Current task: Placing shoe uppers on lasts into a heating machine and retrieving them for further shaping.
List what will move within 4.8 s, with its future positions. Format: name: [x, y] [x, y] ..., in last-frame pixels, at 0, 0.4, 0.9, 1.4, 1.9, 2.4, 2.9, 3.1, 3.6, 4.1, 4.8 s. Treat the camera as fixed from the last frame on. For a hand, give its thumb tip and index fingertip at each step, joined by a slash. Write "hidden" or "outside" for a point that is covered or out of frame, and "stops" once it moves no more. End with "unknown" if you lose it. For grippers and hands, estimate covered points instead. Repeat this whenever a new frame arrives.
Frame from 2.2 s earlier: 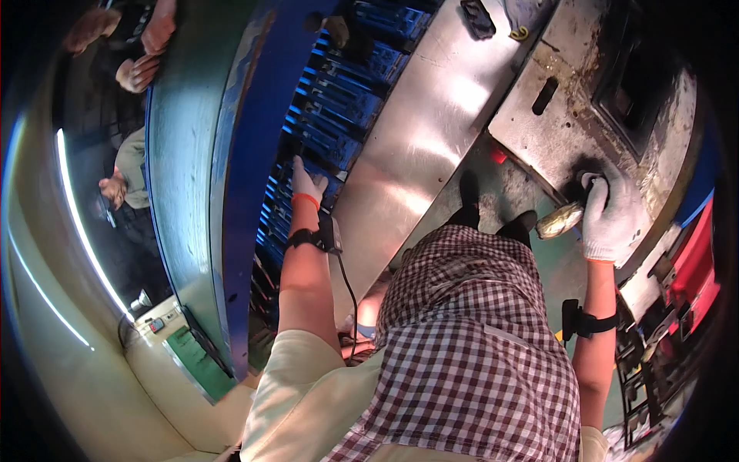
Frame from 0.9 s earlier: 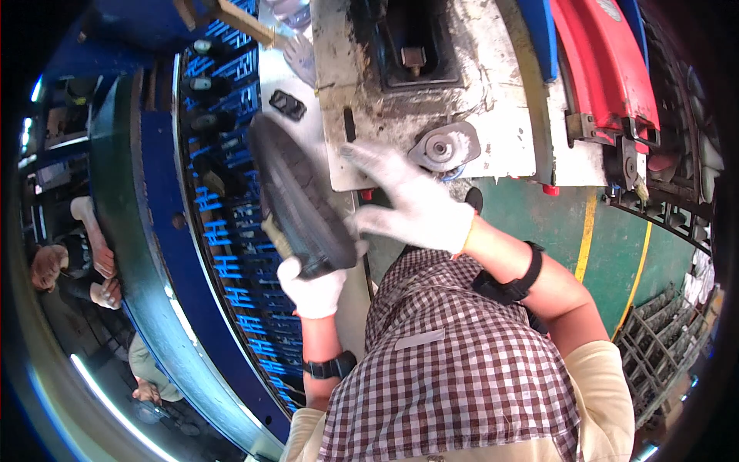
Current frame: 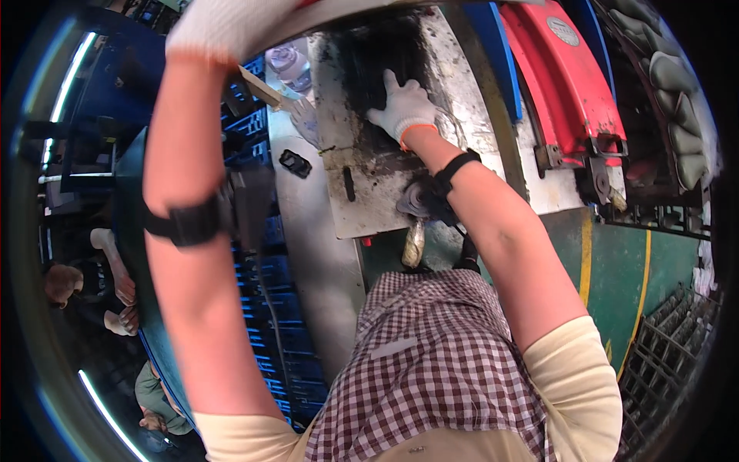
red hinged press lid: [346, 9] [399, 61] [407, 81] [413, 87] [427, 76] [420, 76] [412, 75] [407, 72] [404, 75] [411, 75] [419, 73]
locking latch with brass-colored handle: [416, 222] [416, 222] [422, 223] [426, 219] [440, 206] stops
black shoe on a last: [379, 75] [405, 118] hidden hidden hidden hidden hidden hidden hidden hidden hidden
left hand: outside [428, 9]/[406, 13] [440, 151]/[419, 142] [440, 163]/[422, 155] [433, 164]/[413, 157] [412, 154]/[395, 142] [405, 150]/[388, 140] [396, 145]/[382, 136] [398, 150]/[377, 137] [406, 150]/[387, 137] [430, 164]/[412, 157]
right hand: [376, 115]/[396, 73] [466, 201]/[468, 190] [411, 232]/[388, 229] [401, 232]/[391, 241] [512, 338]/[496, 346] [506, 342]/[478, 339] [522, 339]/[521, 317] [503, 327]/[493, 308] [505, 329]/[495, 308] [506, 325]/[481, 304] [559, 256]/[561, 249]

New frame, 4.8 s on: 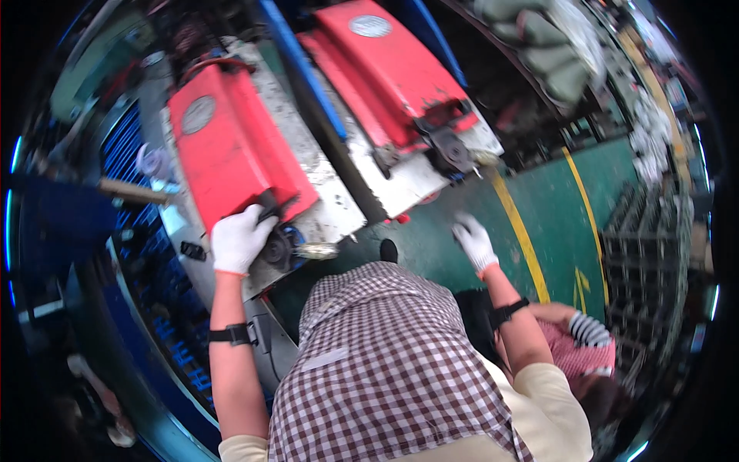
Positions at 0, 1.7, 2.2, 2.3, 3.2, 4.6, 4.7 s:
red hinged press lid: [231, 150] [228, 153] [234, 150] [232, 151] [295, 115] stops
red hinged press lid: [387, 75] [387, 75] [387, 75] [387, 75] [391, 55] outside outside
locking latch with brass-colored handle: [464, 155] [464, 155] [464, 155] [464, 155] [446, 171] [494, 142] [494, 142]
left hand: [274, 218]/[259, 219] [278, 220]/[262, 224] [285, 214]/[267, 216] [282, 215]/[266, 217] [417, 151]/[428, 120] [256, 313]/[254, 302] [251, 320]/[250, 314]
right hand: [454, 234]/[456, 225] [431, 255]/[435, 257] [330, 260]/[334, 242] [345, 237]/[344, 224] [443, 160]/[448, 150] [386, 204]/[365, 179] [393, 205]/[375, 182]

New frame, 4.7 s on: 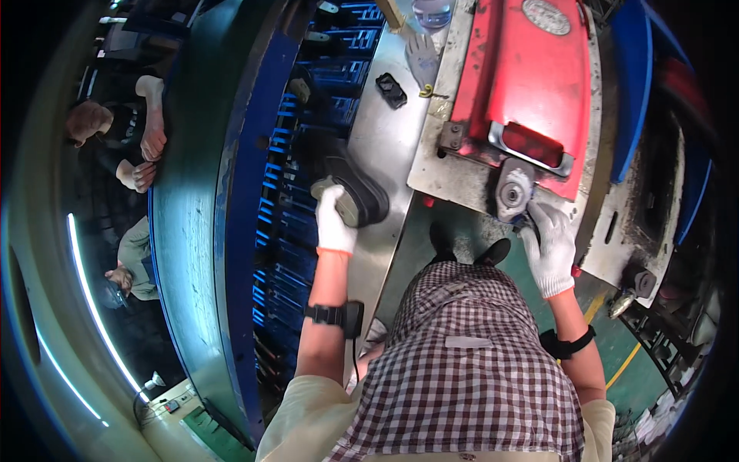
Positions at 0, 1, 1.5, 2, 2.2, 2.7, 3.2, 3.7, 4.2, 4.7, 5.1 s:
red hinged press lid: [531, 79] [531, 79] [531, 79] [531, 79] [531, 79] [531, 79] [531, 79] [531, 79] [531, 79] [531, 79] [440, 44]
red hinged press lid: hidden hidden hidden hidden hidden hidden hidden [653, 124] [617, 126] [626, 128] [629, 132]
locking latch with brass-colored handle: [634, 291] [634, 291] [634, 291] [634, 291] [634, 291] [634, 291] [634, 291] [634, 291] [585, 272] [598, 264] [601, 270]
black shoe on a last: [343, 179] [303, 134] [303, 134] [303, 134] hidden hidden hidden hidden hidden hidden hidden
black shoe on a last: hidden [252, 263] [269, 260] [343, 202] [457, 168] [642, 144] [631, 111] hidden hidden hidden hidden
left hand: [335, 186]/[339, 180] [259, 254]/[255, 275] [264, 258]/[271, 254] [341, 256]/[354, 212] [430, 241]/[437, 189] unknown
right hand: [526, 231]/[535, 201] [555, 240]/[569, 220] [554, 233]/[568, 215] [521, 229]/[536, 203] [480, 271]/[509, 189] [626, 161]/[650, 148] [597, 141]/[624, 124] [594, 274]/[588, 271] [574, 282]/[557, 272] [614, 298]/[612, 295] [534, 215]/[538, 206]

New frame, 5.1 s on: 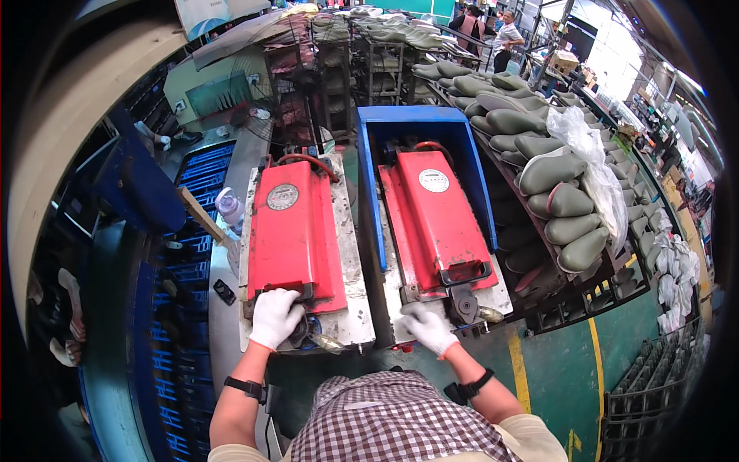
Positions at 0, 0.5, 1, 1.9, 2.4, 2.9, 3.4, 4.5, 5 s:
left hand: [302, 305]/[298, 298] [321, 307]/[305, 300] stops
right hand: [405, 319]/[405, 313] [311, 343]/[320, 333] stops

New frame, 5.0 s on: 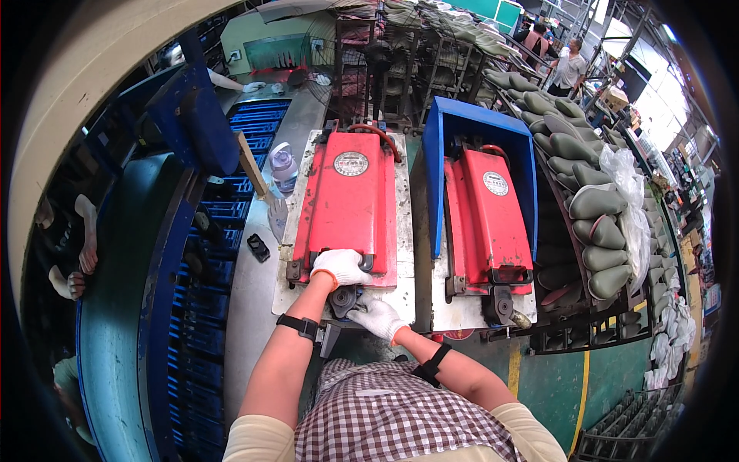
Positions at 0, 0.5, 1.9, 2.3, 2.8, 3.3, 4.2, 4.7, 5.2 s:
red hinged press lid: [348, 207] [347, 207] [367, 167] [349, 154] [335, 161] stops
locking latch with brass-colored handle: [348, 304] [347, 307] [333, 314] stops
black shoe on a last: hidden hidden hidden [347, 207] [271, 258] [212, 306] [196, 276] stops
black shoe on a last: hidden hidden hidden hidden hidden hidden [184, 381] [180, 384] [245, 308]
left hand: [369, 282]/[354, 271] [366, 282]/[354, 271] [365, 187]/[367, 141] [325, 228]/[328, 193] [248, 275]/[273, 266] [217, 312]/[217, 313] [174, 381]/[175, 395] [177, 384]/[182, 380] [238, 342]/[249, 320]
right hand: [351, 314]/[356, 306] [346, 311]/[347, 316] [340, 234]/[366, 213] [331, 237]/[347, 208] [284, 283]/[290, 260] [329, 298]/[332, 291] [339, 294]/[337, 289] [343, 296]/[345, 293] [283, 314]/[286, 283]

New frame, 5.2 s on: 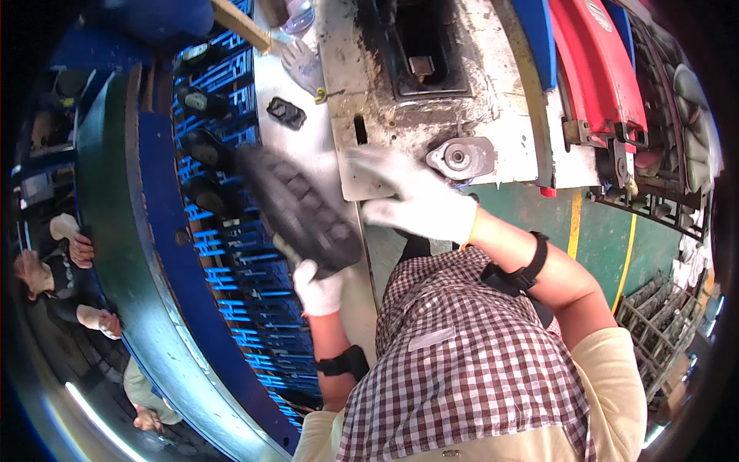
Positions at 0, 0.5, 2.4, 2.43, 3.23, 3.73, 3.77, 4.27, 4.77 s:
red hinged press lid: outside outside [455, 18] [456, 17] [491, 13] stops
red hinged press lid: [600, 69] [600, 69] [600, 69] [600, 69] [602, 62] [607, 53] [611, 54] hidden hidden
locking latch with brass-colored handle: [625, 171] [625, 171] [625, 171] [625, 171] [620, 169] [649, 193] [651, 190] [660, 198] hidden
black shoe on a last: hidden hidden hidden hidden hidden hidden hidden [584, 56] [575, 84]
black shoe on a last: [298, 210] [408, 12] hidden hidden hidden hidden hidden hidden hidden
left hand: [308, 264]/[308, 222] [291, 108]/[157, 76] [468, 127]/[440, 115] [470, 126]/[441, 114] [609, 163]/[622, 143] [626, 146]/[645, 140] [631, 143]/[650, 137] unknown
right hand: [370, 210]/[358, 157] [399, 47]/[409, 11] [495, 167]/[483, 173] [507, 165]/[496, 168] [613, 167]/[603, 175] [609, 180]/[608, 175] [609, 174]/[608, 169] [569, 83]/[585, 59] [614, 114]/[584, 103]

